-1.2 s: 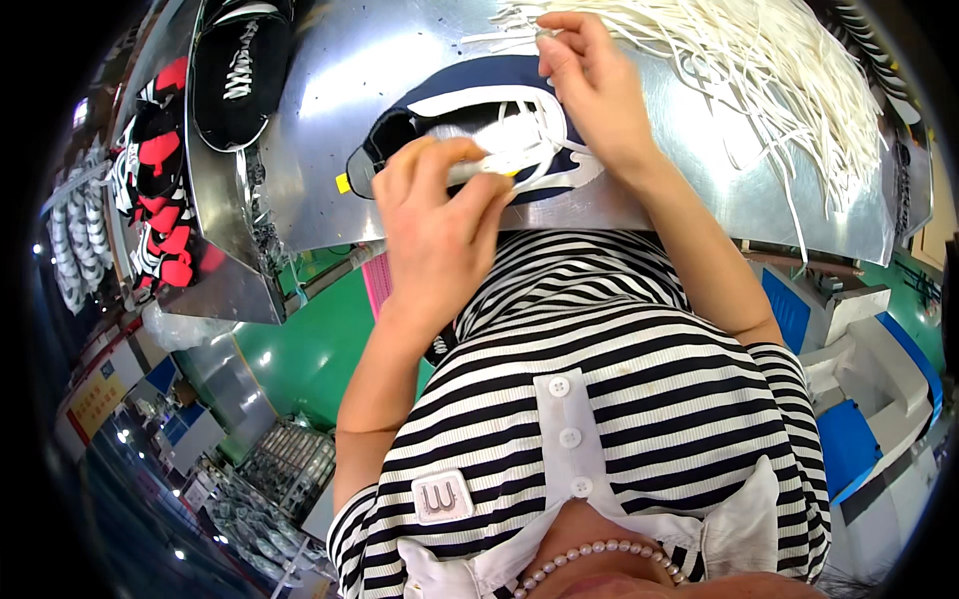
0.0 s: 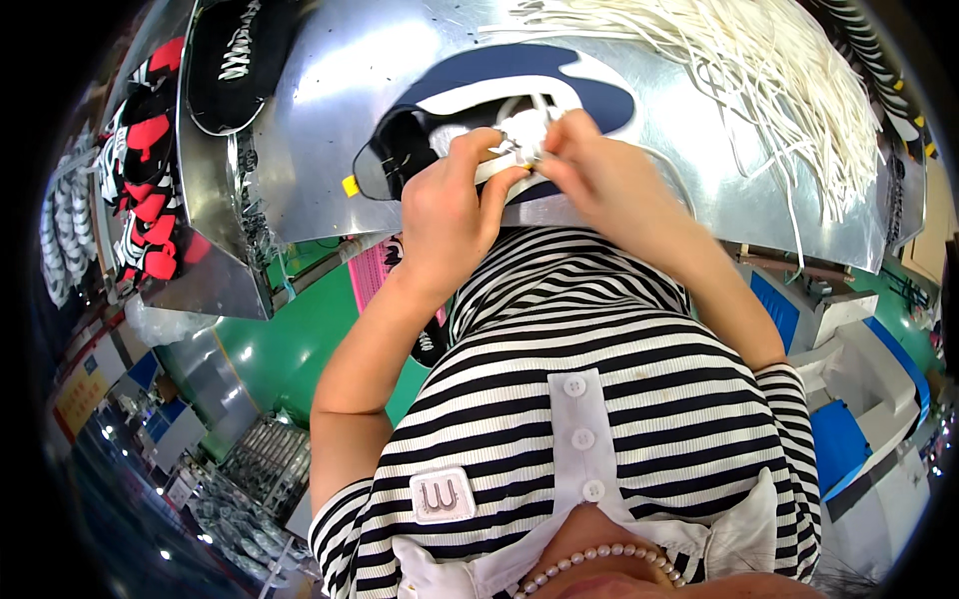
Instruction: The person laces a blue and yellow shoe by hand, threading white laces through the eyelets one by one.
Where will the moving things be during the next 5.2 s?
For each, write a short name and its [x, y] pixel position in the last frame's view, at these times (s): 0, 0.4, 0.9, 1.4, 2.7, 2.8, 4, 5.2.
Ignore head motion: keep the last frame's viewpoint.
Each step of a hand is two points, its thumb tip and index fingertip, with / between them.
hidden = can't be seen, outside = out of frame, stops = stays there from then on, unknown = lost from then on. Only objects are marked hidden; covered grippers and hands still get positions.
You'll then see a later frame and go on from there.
navy, white and yellow shoe upper: [491, 117] [495, 127] [491, 146] [483, 153] [500, 134] [501, 133] [482, 62] [492, 104]
white shoelace: [527, 129] [535, 179] [534, 162] [529, 160] [542, 131] [543, 134] [538, 64] [548, 107]
small gray-handled awl: hidden [537, 141] [543, 95] [587, 129] [636, 118] [638, 118] [600, 107] [606, 95]
left hand: [521, 172]/[500, 150] [522, 193]/[508, 184] [536, 201]/[460, 110] [505, 141]/[464, 113] [496, 121]/[467, 89] [492, 121]/[466, 89] [535, 117]/[524, 107] [524, 137]/[522, 116]
right hand: [548, 174]/[565, 146] [532, 157]/[522, 144] [509, 109]/[500, 99] [541, 125]/[546, 111] [600, 132]/[618, 114] [601, 130]/[618, 113] [559, 114]/[552, 118] [568, 97]/[561, 82]

